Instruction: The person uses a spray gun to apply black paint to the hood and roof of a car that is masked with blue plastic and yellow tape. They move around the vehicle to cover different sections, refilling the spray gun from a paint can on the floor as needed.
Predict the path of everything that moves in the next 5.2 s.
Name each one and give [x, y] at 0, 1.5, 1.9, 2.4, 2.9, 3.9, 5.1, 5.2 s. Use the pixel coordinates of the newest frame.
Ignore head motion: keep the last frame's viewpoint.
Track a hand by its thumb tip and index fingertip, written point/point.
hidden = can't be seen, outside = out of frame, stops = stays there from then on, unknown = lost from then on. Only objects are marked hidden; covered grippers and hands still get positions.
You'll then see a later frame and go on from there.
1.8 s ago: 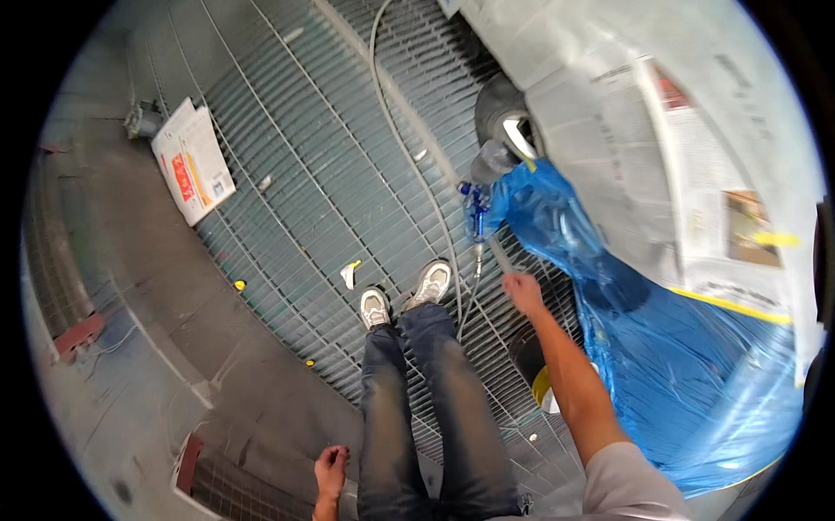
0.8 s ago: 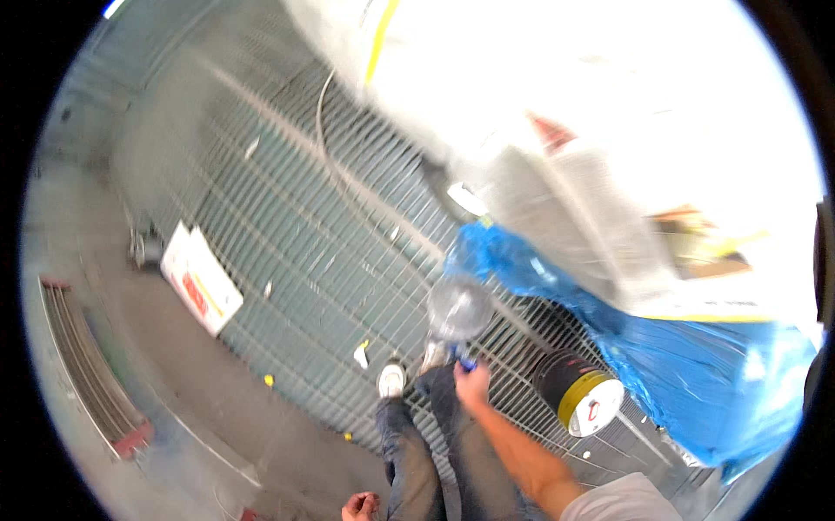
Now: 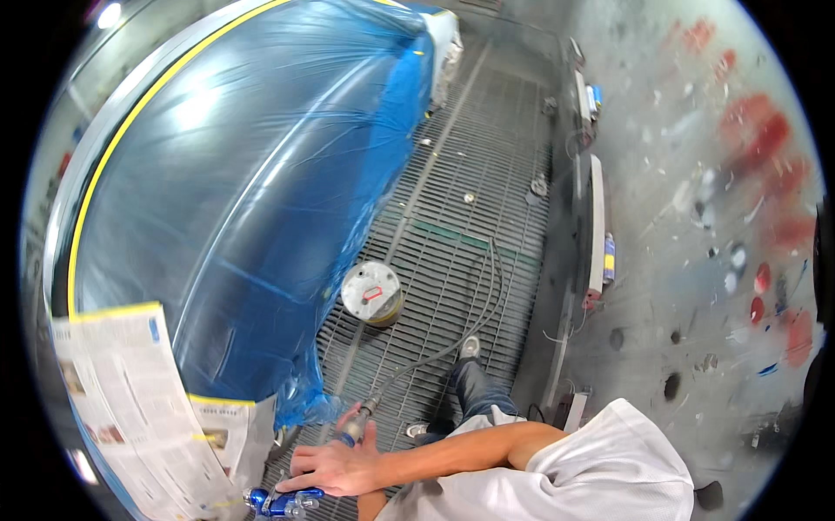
blue spray gun with gray cup: [280, 503] outside [538, 5] [547, 14] [547, 10] [514, 11] [542, 7] [542, 7]
gray air hose: [450, 349] [450, 133] [459, 175] [513, 136] [507, 127] [527, 72] [536, 82] [536, 82]
left hand: [374, 425]/[353, 411] [474, 49]/[468, 44] [458, 117]/[455, 122] [490, 63]/[486, 67] [485, 59]/[480, 62] [516, 15]/[516, 17] [538, 15]/[541, 19] [538, 15]/[541, 18]
right hand: [316, 485]/[280, 482] outside outside/[523, 3] [540, 6]/[542, 7] [538, 5]/[539, 6] outside/[508, 2] [535, 0]/[535, 2] [536, 0]/[536, 2]

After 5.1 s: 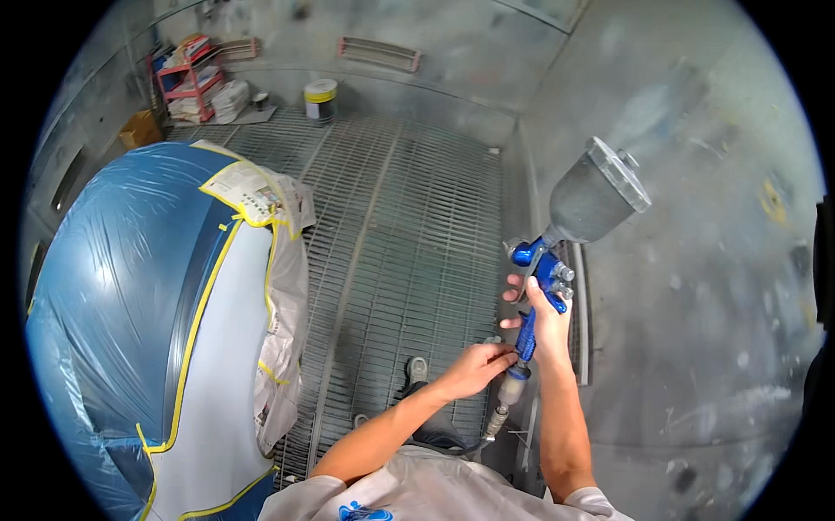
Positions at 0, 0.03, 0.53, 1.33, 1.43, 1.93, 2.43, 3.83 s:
blue spray gun with gray cup: [543, 257] [547, 263] [567, 322] [563, 372] [564, 373] [569, 357] [587, 328] [597, 334]
gray air hose: [457, 451] [456, 457] [453, 501] [476, 506] [477, 506] [472, 493] [462, 493] [451, 497]
left hand: [513, 356]/[520, 358] [515, 363]/[522, 365] [521, 413]/[527, 415] [544, 323]/[515, 342] [542, 325]/[513, 340] [533, 308]/[538, 335] [551, 430]/[553, 412] [608, 361]/[621, 350]
right hand: [531, 278]/[524, 268] [536, 285]/[528, 276] [550, 344]/[543, 341] [545, 398]/[542, 368] [543, 400]/[540, 369] [549, 381]/[544, 354] [571, 349]/[566, 343] [569, 358]/[569, 341]

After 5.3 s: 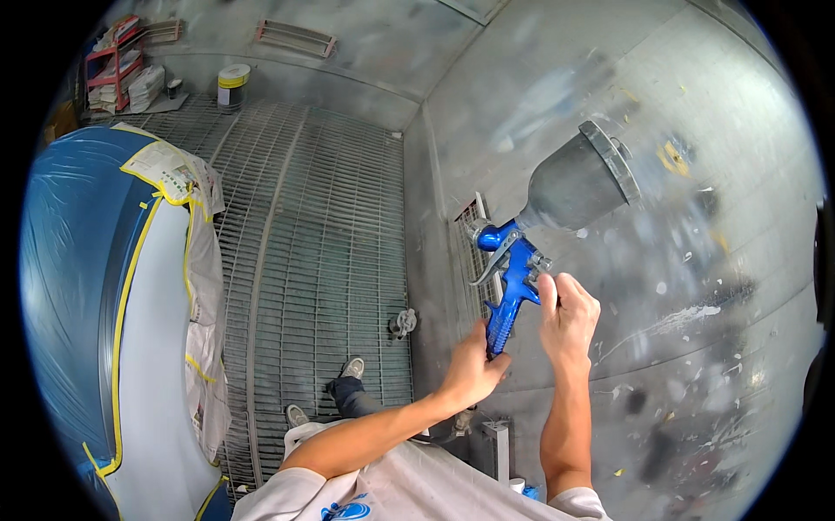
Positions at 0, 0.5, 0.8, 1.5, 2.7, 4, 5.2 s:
blue spray gun with gray cup: [517, 242] [515, 241] [516, 241] [510, 246] [516, 247] [448, 250] [318, 135]
gray air hose: [434, 440] [436, 440] [437, 440] [419, 444] hidden [439, 429] [366, 401]
left hand: [504, 354]/[494, 336] [501, 352]/[491, 337] [503, 351]/[490, 336] [473, 349]/[482, 345] [541, 283]/[545, 276] [450, 353]/[440, 310] [344, 487]/[346, 489]
right hand: [543, 284]/[553, 292] [543, 277]/[553, 295] [543, 273]/[556, 296] [502, 262]/[490, 262] [509, 281]/[513, 268] [482, 276]/[483, 265] [326, 161]/[307, 158]

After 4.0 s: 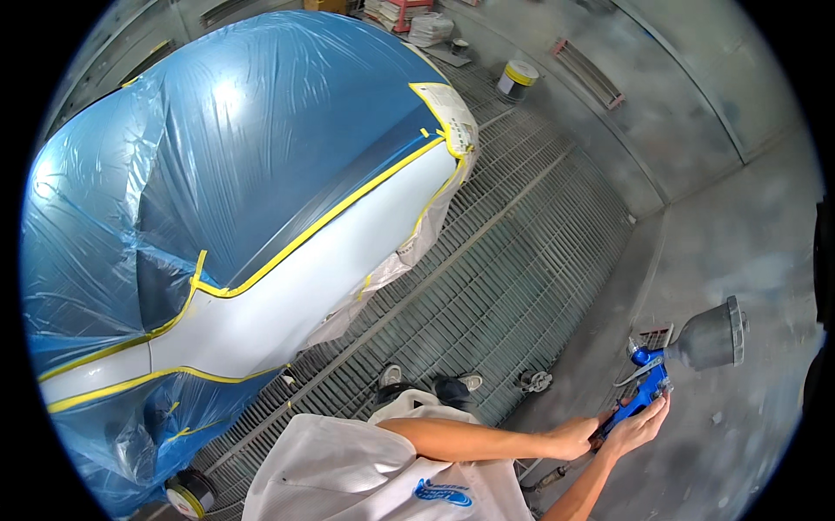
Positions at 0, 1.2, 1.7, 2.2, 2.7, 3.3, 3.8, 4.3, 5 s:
blue spray gun with gray cup: [655, 365] [649, 217] [421, 396] [364, 364] [350, 373] [332, 376] [331, 384] [340, 358] [360, 339]
gray air hose: [532, 487] [477, 416] [401, 481] [337, 435] [340, 432] [335, 429] [331, 431] [337, 439] [340, 449]
left hand: [595, 440]/[614, 404] [389, 460]/[387, 462] [319, 482]/[321, 491] [303, 433]/[308, 442] [316, 429]/[318, 439] [314, 426]/[314, 436] [302, 429]/[305, 440] [290, 441]/[299, 450] [293, 444]/[302, 451]
right hand: [661, 401]/[664, 393] [643, 241]/[627, 225] [423, 417]/[414, 403] [362, 375]/[360, 370] [350, 384]/[348, 379] [335, 389]/[333, 383] [332, 394]/[327, 389] [340, 369]/[338, 368] [358, 354]/[348, 346]

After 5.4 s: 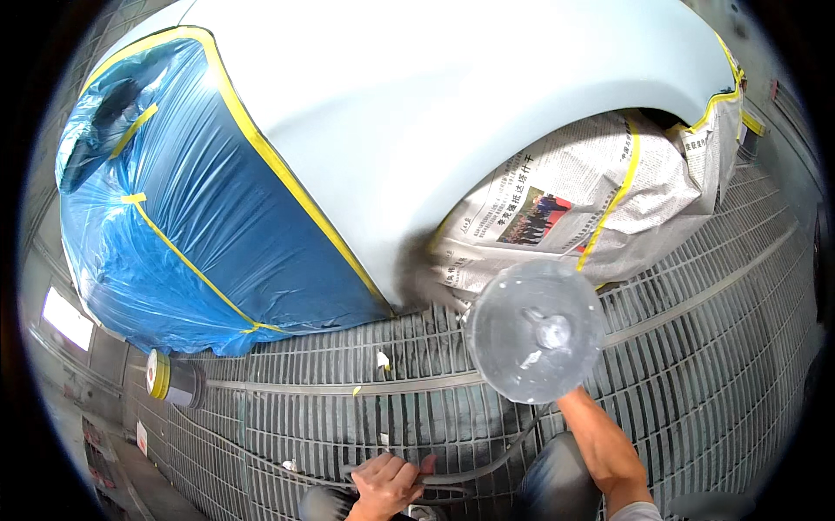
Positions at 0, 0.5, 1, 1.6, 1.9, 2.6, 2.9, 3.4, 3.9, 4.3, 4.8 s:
blue spray gun with gray cup: [528, 336] [648, 250] [736, 244] [517, 340] [396, 376] [440, 387] [450, 391] [436, 404] [361, 399] [353, 374] [291, 335]
gray air hose: [470, 475] [512, 450] [490, 440] [418, 495] [406, 491] [383, 467] [383, 467] [383, 467] outside outside outside
left hand: [426, 463]/[408, 481] [437, 469]/[430, 468] [407, 456]/[399, 459] [341, 452]/[323, 466] [373, 470]/[365, 456] [480, 468]/[467, 455] [483, 468]/[473, 457] [494, 480]/[481, 459] outside/[361, 504] outside outside
right hand: [517, 358]/[513, 343] [628, 282]/[626, 269] [711, 266]/[714, 255] [498, 381]/[500, 355] [399, 412]/[405, 370] [441, 427]/[451, 399] [456, 431]/[471, 393] [430, 447]/[431, 402] [390, 448]/[382, 398] [384, 411]/[364, 360] [320, 399]/[302, 320]

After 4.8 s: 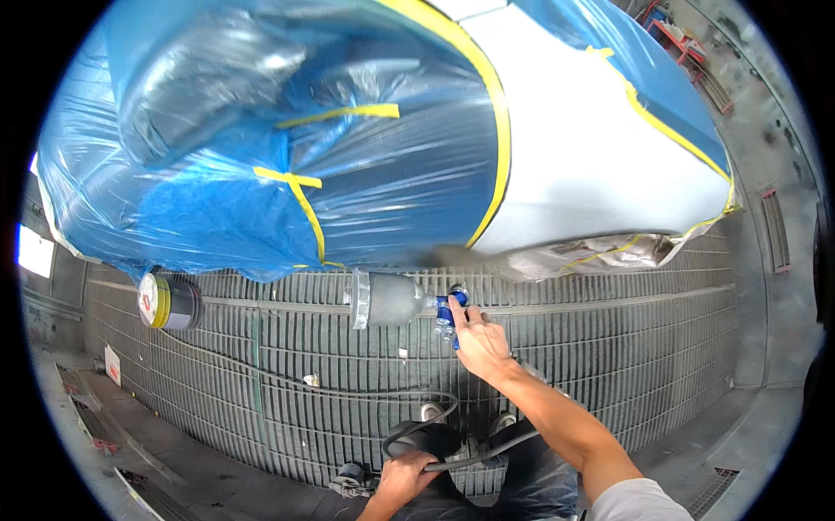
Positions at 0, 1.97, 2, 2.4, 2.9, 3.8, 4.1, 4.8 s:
blue spray gun with gray cup: [441, 305] [765, 165] [766, 167] [805, 191] hidden outside outside [700, 47]
gray air hose: [476, 458] [451, 460] [448, 462] [549, 467] [673, 446] [675, 476] [684, 456] [653, 489]
left hand: [437, 471]/[433, 461] [611, 495]/[631, 468] [610, 495]/[630, 469] [526, 519]/[535, 505] [652, 460]/[633, 447] [547, 491]/[527, 513] [555, 486]/[534, 509] [519, 489]/[501, 511]
right hand: [463, 345]/[458, 298] [765, 200]/[746, 165] [767, 203]/[748, 167] [799, 223]/[788, 194] unknown

